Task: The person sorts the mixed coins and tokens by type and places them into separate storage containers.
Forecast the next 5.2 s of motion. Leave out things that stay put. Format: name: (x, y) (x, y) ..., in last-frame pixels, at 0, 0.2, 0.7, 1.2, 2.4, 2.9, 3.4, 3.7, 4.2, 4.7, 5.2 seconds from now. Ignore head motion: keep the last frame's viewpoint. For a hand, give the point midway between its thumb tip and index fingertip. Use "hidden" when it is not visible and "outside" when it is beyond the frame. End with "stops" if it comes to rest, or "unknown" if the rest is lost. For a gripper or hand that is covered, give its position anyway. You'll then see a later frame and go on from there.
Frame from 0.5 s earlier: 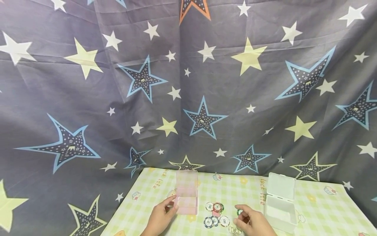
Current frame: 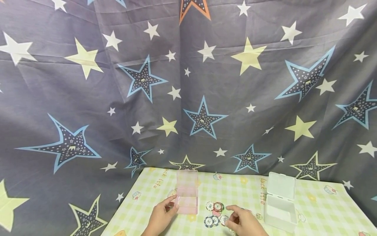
dark blue poker chip: (209, 222) (209, 222) (209, 222) (209, 222) (207, 223) (206, 223) (206, 223) (205, 224) (206, 224) (205, 222) (203, 205)
right hand: (220, 214) (214, 216) (205, 219) (202, 222) (202, 222) (201, 221) (200, 219) (200, 221) (201, 220) (201, 218) (200, 202)

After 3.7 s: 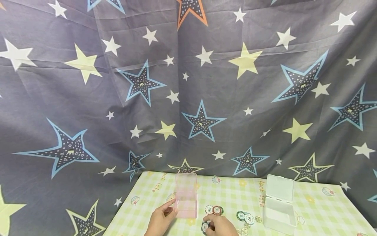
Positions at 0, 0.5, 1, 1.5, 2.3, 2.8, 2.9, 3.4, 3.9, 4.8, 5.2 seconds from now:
dark blue poker chip: (205, 227) (205, 228) (204, 226) (202, 209) (192, 206) (186, 204) (186, 204) (185, 206) (184, 208) stops
right hand: (199, 225) (200, 224) (200, 222) (200, 205) (189, 203) (183, 201) stops

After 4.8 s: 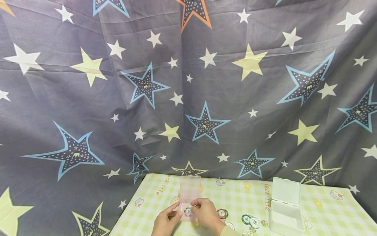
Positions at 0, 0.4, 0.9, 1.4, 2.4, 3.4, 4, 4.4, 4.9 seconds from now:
right hand: (187, 205) (187, 205) (196, 206) (210, 208) (213, 227) (212, 228) stops

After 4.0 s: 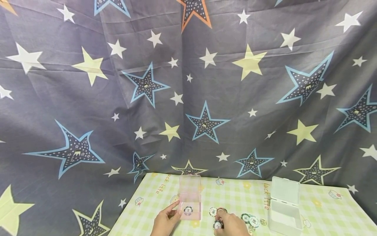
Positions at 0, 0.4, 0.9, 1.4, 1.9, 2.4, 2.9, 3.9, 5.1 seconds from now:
black poker chip: (218, 226) (217, 226) (216, 228) (216, 229) (215, 221) (210, 211) (204, 208) (194, 207) (189, 210)
right hand: (211, 225) (209, 225) (209, 226) (209, 226) (210, 216) (204, 206) (198, 203) (190, 203) (190, 206)

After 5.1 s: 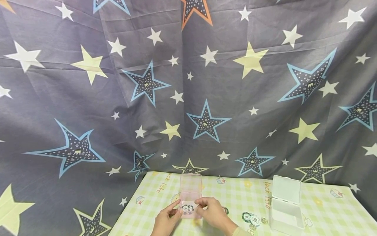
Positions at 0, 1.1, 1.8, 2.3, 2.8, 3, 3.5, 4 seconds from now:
right hand: (191, 205) (207, 211) (220, 207) (222, 204) (216, 206) (215, 207) stops

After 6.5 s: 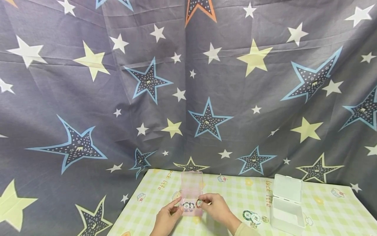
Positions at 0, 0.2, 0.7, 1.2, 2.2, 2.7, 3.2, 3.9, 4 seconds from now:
red poker chip: (200, 203) (199, 204) (197, 204) (187, 201) stops
right hand: (195, 201) (195, 201) (193, 200) (198, 200) (222, 214) (224, 220) stops

